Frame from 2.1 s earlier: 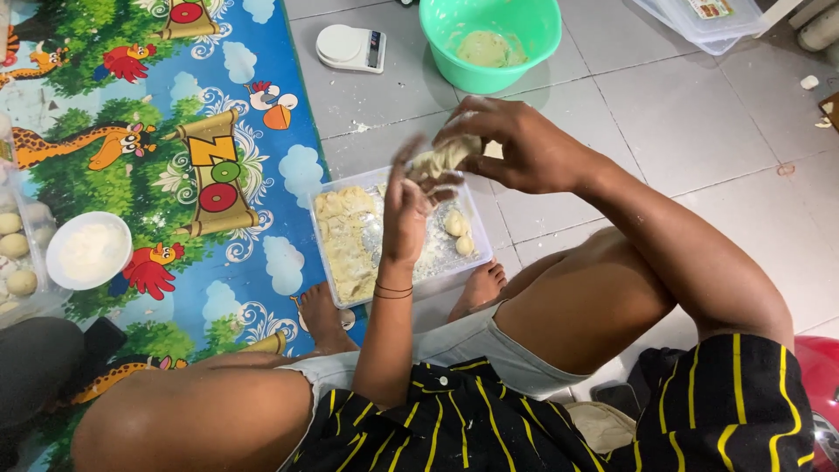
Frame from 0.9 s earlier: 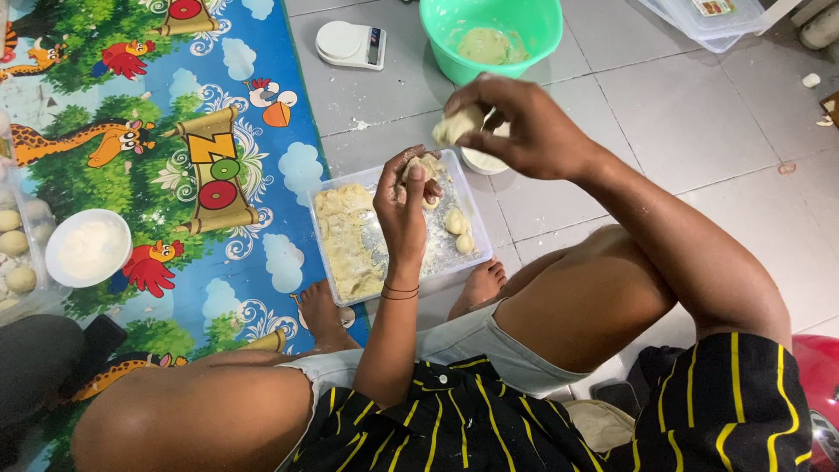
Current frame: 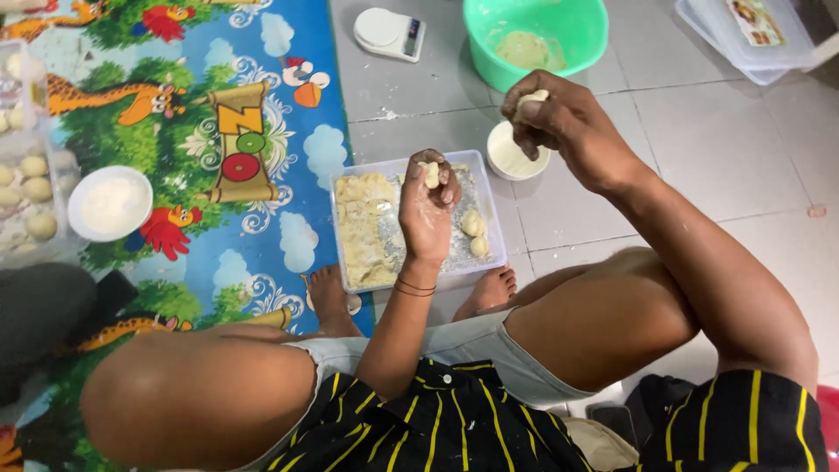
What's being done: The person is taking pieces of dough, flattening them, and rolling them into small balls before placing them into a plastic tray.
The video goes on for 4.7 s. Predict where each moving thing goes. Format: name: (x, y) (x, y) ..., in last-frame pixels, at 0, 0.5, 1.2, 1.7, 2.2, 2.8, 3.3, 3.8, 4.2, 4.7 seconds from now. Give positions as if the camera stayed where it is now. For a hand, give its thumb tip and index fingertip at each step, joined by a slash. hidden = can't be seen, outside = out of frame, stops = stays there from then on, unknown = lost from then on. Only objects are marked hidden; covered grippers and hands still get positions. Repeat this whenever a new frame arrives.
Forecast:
lump of pale dough: (530, 104) (518, 118) (447, 178) (455, 193) (450, 213) (450, 171) (449, 154) (438, 153) (433, 149) (445, 157)
left hand: (423, 171)/(439, 159) (441, 192)/(442, 163) (441, 175)/(430, 132) (455, 192)/(419, 128) (430, 211)/(418, 148) (415, 164)/(440, 146) (441, 169)/(443, 139) (441, 165)/(428, 139) (427, 157)/(426, 137) (445, 162)/(447, 144)
right hand: (530, 111)/(513, 114) (533, 129)/(501, 96) (470, 182)/(443, 140) (473, 208)/(446, 178) (469, 224)/(445, 200) (471, 182)/(454, 150) (459, 167)/(453, 136) (458, 167)/(441, 133) (455, 149)/(437, 112) (448, 153)/(449, 137)

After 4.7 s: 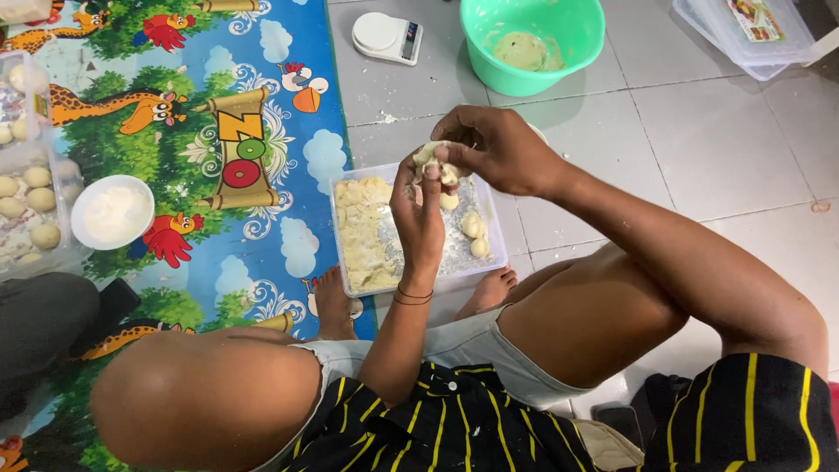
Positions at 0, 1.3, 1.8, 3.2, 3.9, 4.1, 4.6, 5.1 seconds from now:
lump of pale dough: (435, 160) (424, 172) (436, 160) (446, 150) (466, 138) (471, 142) stops
left hand: (435, 165)/(437, 147) (428, 167)/(430, 167) (433, 189)/(435, 143) (379, 193)/(431, 143) (406, 168)/(415, 164) (394, 168)/(397, 182) (417, 177)/(420, 159) (434, 173)/(429, 152)
right hand: (438, 156)/(438, 140) (440, 190)/(423, 153) (449, 171)/(436, 140) (472, 161)/(442, 119) (482, 160)/(466, 110) (482, 167)/(468, 119) (492, 168)/(476, 123) (489, 168)/(475, 123)

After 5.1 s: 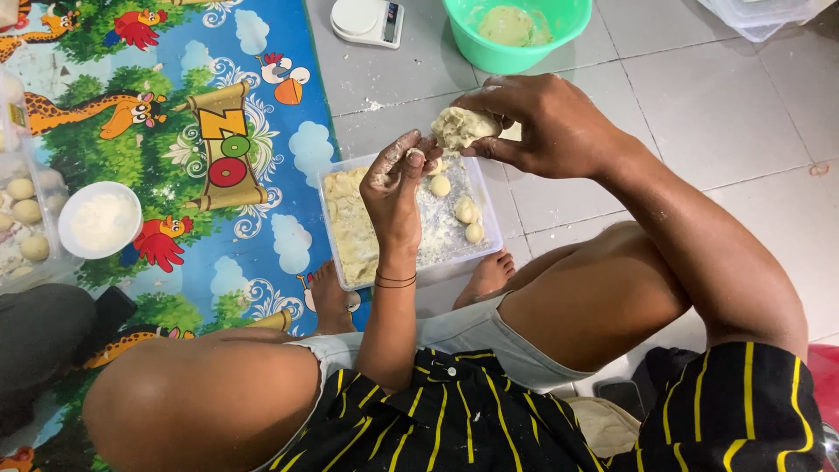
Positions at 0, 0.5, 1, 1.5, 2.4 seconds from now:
lump of pale dough: (463, 127) (473, 124) (480, 124) (474, 128) (439, 153)
left hand: (422, 159)/(417, 138) (427, 166)/(428, 155) (423, 162)/(427, 160) (407, 156)/(419, 159) (391, 155)/(420, 181)
right hand: (478, 152)/(461, 105) (487, 149)/(470, 101) (489, 147)/(476, 105) (479, 152)/(466, 106) (445, 179)/(442, 140)

